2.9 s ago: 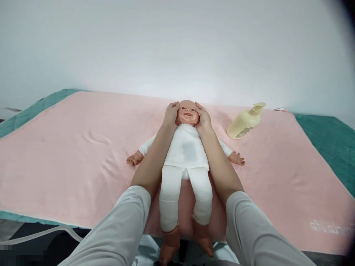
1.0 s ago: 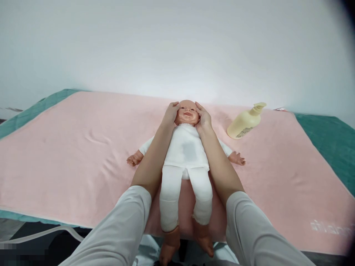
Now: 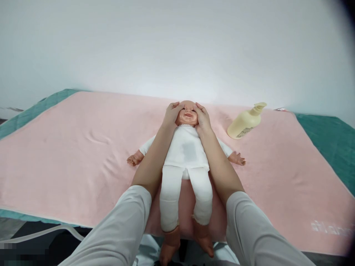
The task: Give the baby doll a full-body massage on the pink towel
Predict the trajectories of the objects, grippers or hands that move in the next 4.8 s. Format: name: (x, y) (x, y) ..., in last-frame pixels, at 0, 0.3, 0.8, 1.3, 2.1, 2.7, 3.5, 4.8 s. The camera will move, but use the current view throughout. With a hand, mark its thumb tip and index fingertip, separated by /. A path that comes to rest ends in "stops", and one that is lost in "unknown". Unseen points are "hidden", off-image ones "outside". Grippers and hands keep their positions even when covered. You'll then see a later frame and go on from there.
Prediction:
left hand: (183, 105)/(181, 103) (182, 104)/(181, 103) (180, 104)/(181, 103) (179, 105)/(181, 103) (186, 119)/(176, 105) (183, 118)/(175, 104) (187, 121)/(175, 105) (182, 117)/(174, 105)
right hand: (194, 106)/(196, 104) (195, 107)/(196, 103) (198, 106)/(196, 102) (191, 113)/(193, 104) (186, 119)/(194, 107) (192, 116)/(194, 105) (187, 120)/(194, 106) (194, 117)/(195, 105)

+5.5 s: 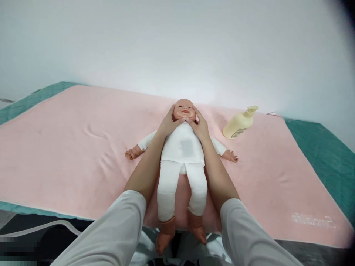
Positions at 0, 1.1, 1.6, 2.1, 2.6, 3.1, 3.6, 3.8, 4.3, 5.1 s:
left hand: (185, 119)/(174, 104) (180, 114)/(173, 103) (185, 120)/(172, 105) (185, 119)/(173, 105) (184, 117)/(174, 104) (179, 114)/(173, 105) (185, 117)/(173, 105) (185, 118)/(174, 105) (183, 117)/(174, 104) (180, 114)/(174, 105)
right hand: (187, 118)/(193, 106) (193, 115)/(194, 105) (186, 119)/(191, 106) (187, 118)/(192, 106) (190, 117)/(192, 106) (193, 115)/(193, 105) (187, 118)/(192, 106) (187, 118)/(193, 106) (189, 116)/(192, 106) (194, 114)/(193, 105)

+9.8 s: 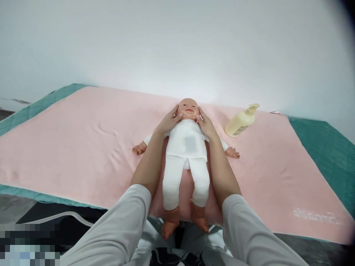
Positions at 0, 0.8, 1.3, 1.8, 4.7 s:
left hand: (184, 113)/(178, 104) (232, 88)/(229, 103) (252, 97)/(250, 108) (252, 95)/(247, 107) (184, 123)/(186, 127)
right hand: (196, 113)/(198, 106) (256, 88)/(246, 96) unknown

